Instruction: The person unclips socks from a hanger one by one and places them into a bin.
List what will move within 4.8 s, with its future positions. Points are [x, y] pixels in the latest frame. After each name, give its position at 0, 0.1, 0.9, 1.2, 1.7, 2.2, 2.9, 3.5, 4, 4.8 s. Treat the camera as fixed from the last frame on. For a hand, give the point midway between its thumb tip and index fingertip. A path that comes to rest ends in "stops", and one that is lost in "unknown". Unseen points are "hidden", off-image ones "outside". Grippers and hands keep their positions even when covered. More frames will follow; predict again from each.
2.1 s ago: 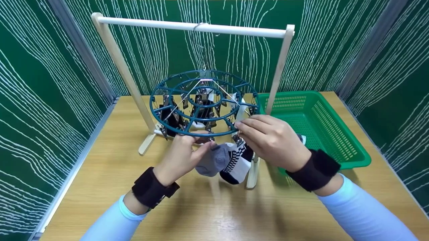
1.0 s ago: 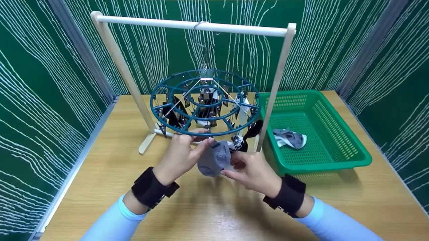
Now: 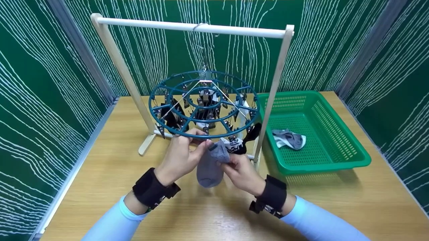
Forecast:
gray sock: [212, 164] [213, 166] [219, 168] [222, 168] [232, 160] [251, 146] [285, 120] [297, 105] [300, 101] [292, 110]
right hand: [226, 162] [226, 163] [234, 170] [238, 168] [249, 156] [271, 140] [302, 117] [315, 103] [320, 100] [311, 112]

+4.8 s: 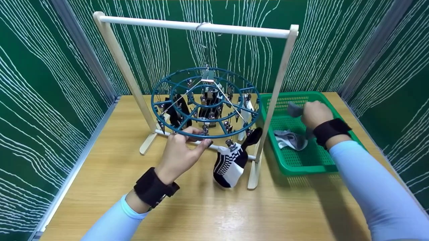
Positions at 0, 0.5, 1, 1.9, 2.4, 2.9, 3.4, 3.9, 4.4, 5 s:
gray sock: [296, 111] [280, 129] [279, 131] [309, 134] stops
left hand: [217, 137] [217, 138] [216, 138] [216, 138] [216, 138] [217, 138] [217, 138] [216, 139] [213, 141] [201, 140]
right hand: [314, 113] [295, 132] [294, 135] [295, 113] [292, 104] [284, 113] [264, 127] [252, 126] stops

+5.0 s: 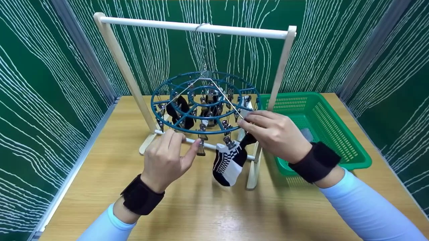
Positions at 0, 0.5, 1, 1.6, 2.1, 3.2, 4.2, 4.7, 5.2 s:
left hand: [200, 140] [213, 131] [205, 129] [196, 128] [193, 127] [221, 147] [224, 144] stops
right hand: [251, 123] [250, 123] [247, 122] [252, 122] [250, 124] [250, 124] [251, 125] [255, 131] [245, 160]

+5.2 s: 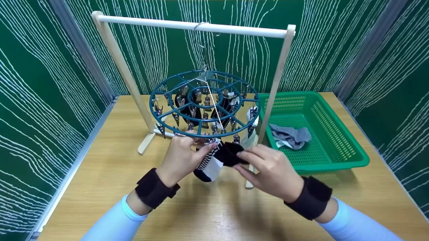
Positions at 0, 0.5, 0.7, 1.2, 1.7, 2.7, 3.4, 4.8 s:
black and white checkered sock: [209, 165] [209, 165] [209, 165] [212, 165] [214, 166] [219, 171] [224, 173] [290, 122]
left hand: [222, 142] [222, 141] [222, 141] [221, 141] [221, 140] [217, 138] stops
right hand: [244, 159] [234, 167] [229, 165] [224, 165] [225, 161] [229, 171] [234, 175] [299, 121]

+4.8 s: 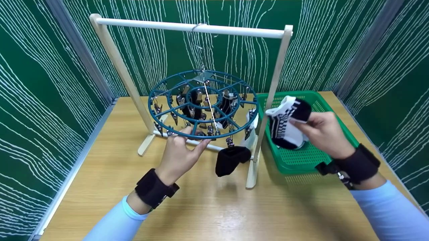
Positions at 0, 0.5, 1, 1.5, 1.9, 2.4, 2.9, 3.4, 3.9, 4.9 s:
black and white checkered sock: [288, 123] [294, 111] [294, 104] [282, 114] [277, 127] [277, 130] [304, 138] stops
left hand: [215, 136] [215, 137] [215, 136] [216, 136] [216, 136] [216, 135] [216, 136] [215, 136] [214, 138] [210, 146]
right hand: [298, 121] [307, 111] [310, 109] [304, 118] [296, 131] [296, 137] [290, 123] [286, 116] [278, 125] [254, 122]

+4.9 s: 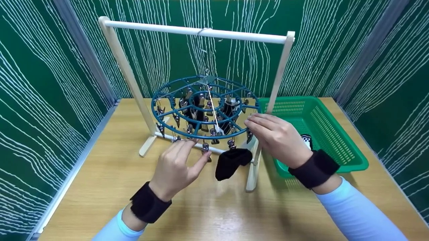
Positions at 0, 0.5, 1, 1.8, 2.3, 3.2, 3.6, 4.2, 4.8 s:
left hand: [213, 147] [219, 139] [213, 130] [198, 127] [196, 127] [221, 142] [224, 142] [225, 146] [224, 147]
right hand: [257, 125] [258, 123] [255, 121] [251, 122] [249, 124] [246, 125] [246, 126] [247, 128] [251, 148]

